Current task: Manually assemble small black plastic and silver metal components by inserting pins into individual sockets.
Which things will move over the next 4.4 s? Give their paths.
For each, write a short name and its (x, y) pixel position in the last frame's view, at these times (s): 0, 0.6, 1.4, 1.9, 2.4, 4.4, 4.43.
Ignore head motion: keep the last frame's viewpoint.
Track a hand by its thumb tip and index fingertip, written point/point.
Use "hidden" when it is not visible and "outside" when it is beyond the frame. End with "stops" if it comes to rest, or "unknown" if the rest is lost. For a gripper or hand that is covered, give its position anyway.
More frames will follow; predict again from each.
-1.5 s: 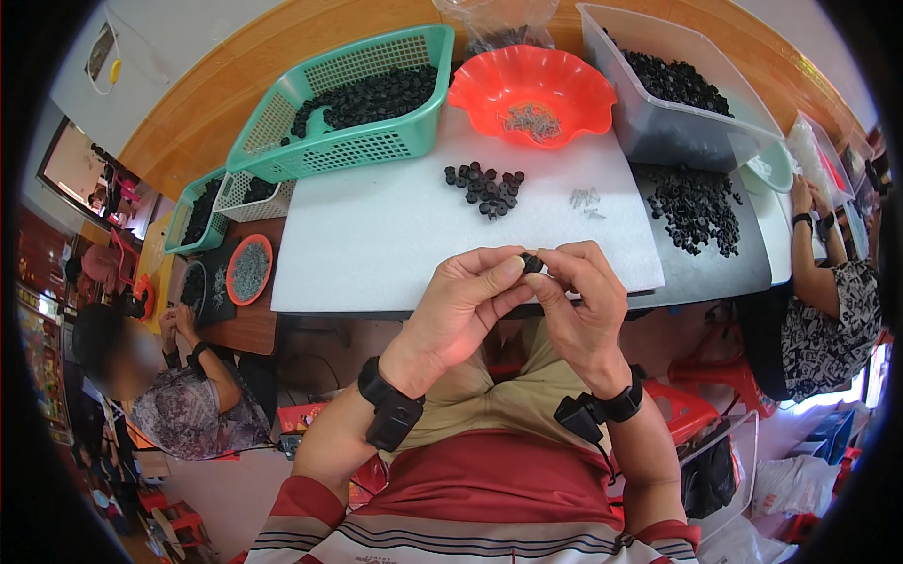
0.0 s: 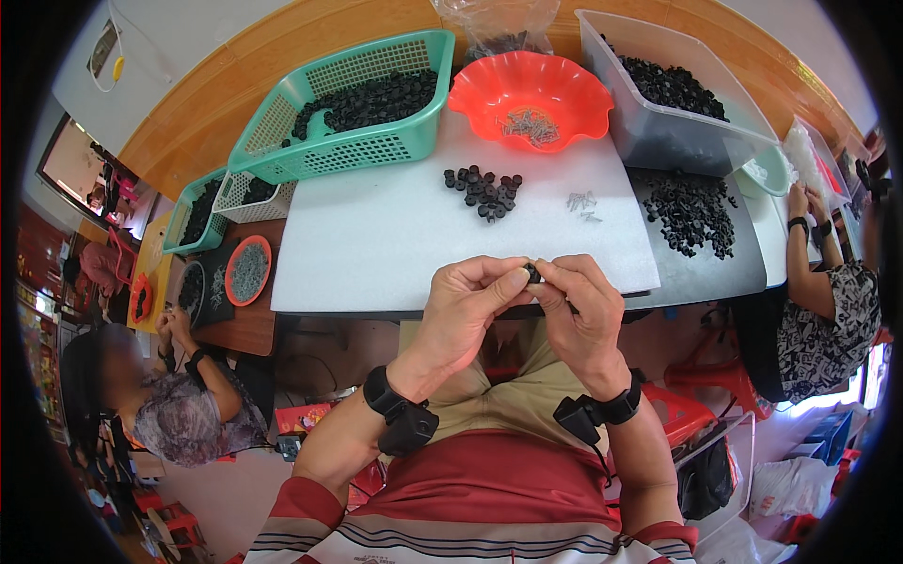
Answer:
black plastic socket cap: (531, 272) (538, 282) (540, 288) (512, 279) (490, 272) hidden hidden
left hand: (515, 276)/(525, 267) (525, 290)/(535, 277) (523, 289)/(525, 274) (498, 281)/(510, 265) (496, 291)/(496, 263) (459, 197)/(461, 171) (460, 196)/(463, 171)
right hand: (535, 283)/(538, 263) (537, 291)/(547, 278) (528, 300)/(529, 279) (552, 281)/(556, 253) (573, 264)/(574, 252) (577, 272)/(580, 263) (577, 272)/(580, 263)

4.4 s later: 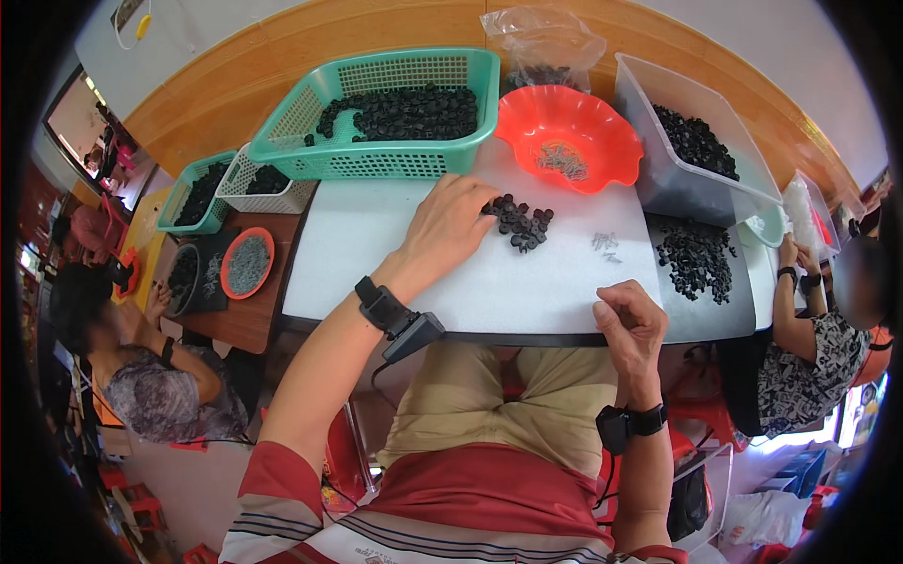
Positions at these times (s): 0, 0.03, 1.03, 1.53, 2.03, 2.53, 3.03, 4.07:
small black plastic insert: hidden hidden hidden hidden (480, 252) hidden hidden (549, 294)
left hand: (488, 221)/(493, 196) (490, 220)/(495, 196) (494, 226)/(496, 216) (486, 236)/(484, 228) (484, 259)/(483, 249) (526, 289)/(525, 278) (545, 295)/(549, 283) (549, 305)/(551, 276)
right hand: (594, 306)/(598, 297) (594, 306)/(597, 297) (592, 307)/(594, 298) (600, 301)/(602, 294) (621, 265)/(623, 248) (622, 269)/(624, 256) (623, 281)/(614, 264) (561, 298)/(561, 285)

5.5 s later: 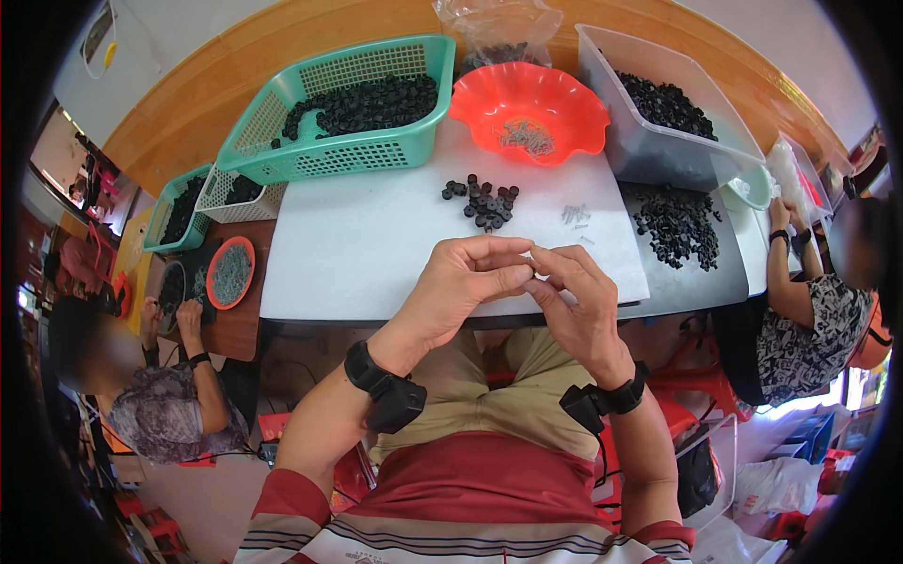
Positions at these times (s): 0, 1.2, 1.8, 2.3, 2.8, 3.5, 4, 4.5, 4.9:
black plastic socket cap: hidden hidden hidden hidden hidden (457, 207) (452, 221) (439, 220) (439, 219)
left hand: (525, 271)/(529, 248) (480, 235)/(475, 218) (463, 219)/(462, 200) (454, 186)/(457, 170) (454, 202)/(462, 185) (453, 219)/(458, 202) (452, 229)/(453, 210) (446, 230)/(441, 215) (441, 230)/(437, 215)
right hand: (526, 283)/(528, 254) (548, 267)/(554, 251) (553, 264)/(555, 250) unknown

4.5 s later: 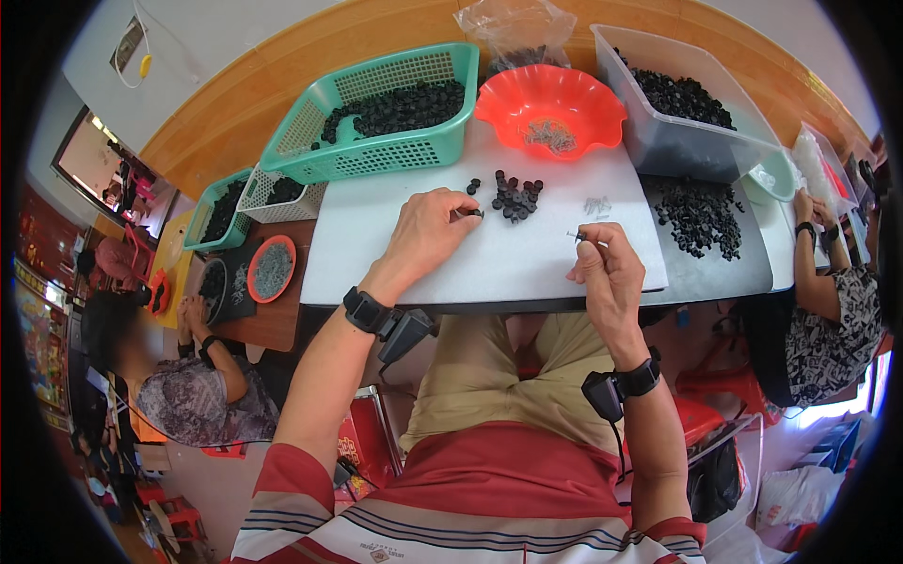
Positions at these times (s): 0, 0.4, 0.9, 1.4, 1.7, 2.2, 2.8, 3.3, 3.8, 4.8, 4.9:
small black plastic insert: (580, 235) (580, 237) (578, 239) (576, 243) (569, 249) (543, 249) (525, 248) (524, 251) hidden hidden hidden
thin silver metal pin: (571, 234) (572, 234) (569, 237) (566, 242) (559, 248) (534, 248) hidden hidden hidden hidden hidden
black plastic socket cap: (470, 213) (469, 212) (486, 226) (505, 240) (510, 243) (506, 242) (510, 246) (514, 250) stops
left hand: (476, 222)/(472, 209) (471, 222)/(468, 209) (486, 239)/(486, 221) (502, 250)/(508, 234) (495, 240)/(508, 230) (486, 235)/(502, 227) (492, 242)/(509, 232) (496, 245)/(511, 235) (499, 247)/(512, 236) (503, 253)/(517, 245) (503, 254)/(516, 244)
right hand: (579, 244)/(577, 235) (579, 246)/(577, 235) (579, 246)/(577, 236) (575, 252)/(574, 242) (568, 257)/(567, 247) (541, 259)/(545, 246) (525, 259)/(528, 241) stops

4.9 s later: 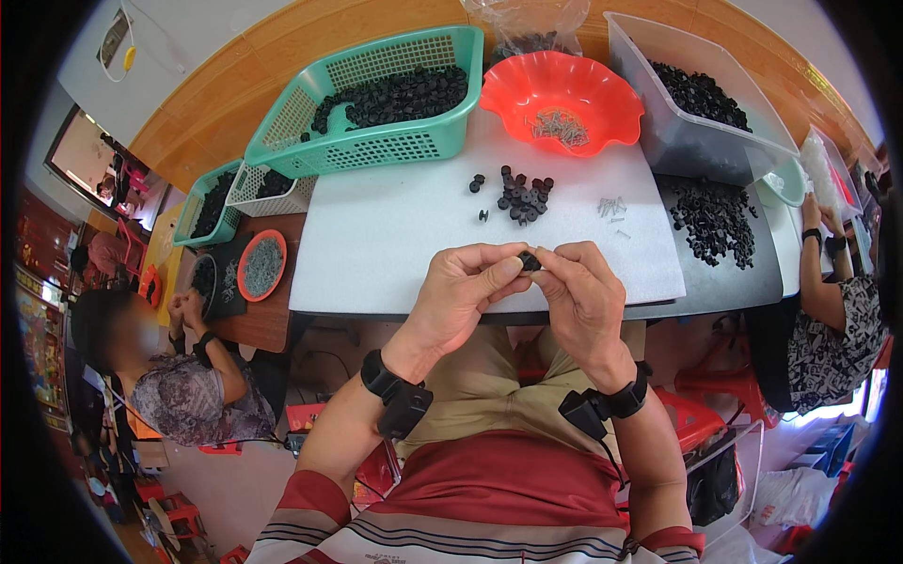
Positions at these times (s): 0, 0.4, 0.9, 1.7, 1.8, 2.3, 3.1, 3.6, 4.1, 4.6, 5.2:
black plastic socket cap: (529, 261) (529, 260) (529, 261) (536, 268) (536, 268) (539, 267) (546, 280) (547, 279) (548, 278) (521, 253) hidden
left hand: (510, 262)/(524, 250) (512, 264)/(522, 249) (513, 264)/(524, 249) (523, 271)/(532, 259) (524, 271)/(532, 261) (527, 272)/(537, 261) (532, 280)/(531, 261) (532, 279)/(534, 260) (536, 278)/(540, 258) (523, 261)/(522, 248) (395, 145)/(384, 121)
right hand: (536, 272)/(537, 248) (537, 272)/(536, 248) (537, 274)/(537, 251) (543, 277)/(543, 256) (542, 279)/(543, 259) (538, 276)/(547, 259) (539, 294)/(536, 266) (535, 294)/(536, 270) (539, 293)/(537, 266) (546, 293)/(553, 257) (551, 286)/(553, 264)

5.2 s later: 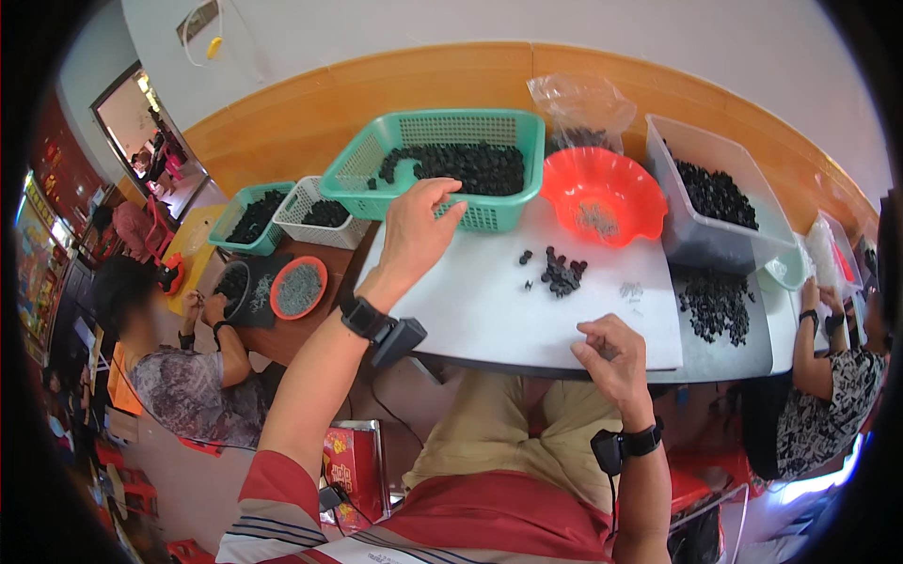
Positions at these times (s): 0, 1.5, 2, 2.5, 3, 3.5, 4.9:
handful of black plastic caps: (563, 274) (563, 274) (563, 274) (553, 274) (542, 272) (551, 277) (595, 174)
left hand: (463, 211)/(456, 188) (536, 319)/(537, 270) (527, 309)/(525, 250) (500, 286)/(510, 241) (502, 285)/(509, 245) (506, 285)/(515, 261) (513, 292)/(520, 276)
right hand: (574, 348)/(578, 331) (575, 346)/(578, 332) (557, 325)/(575, 273) (535, 297)/(551, 241) (529, 280)/(526, 261) (537, 280)/(548, 273) (572, 173)/(587, 176)

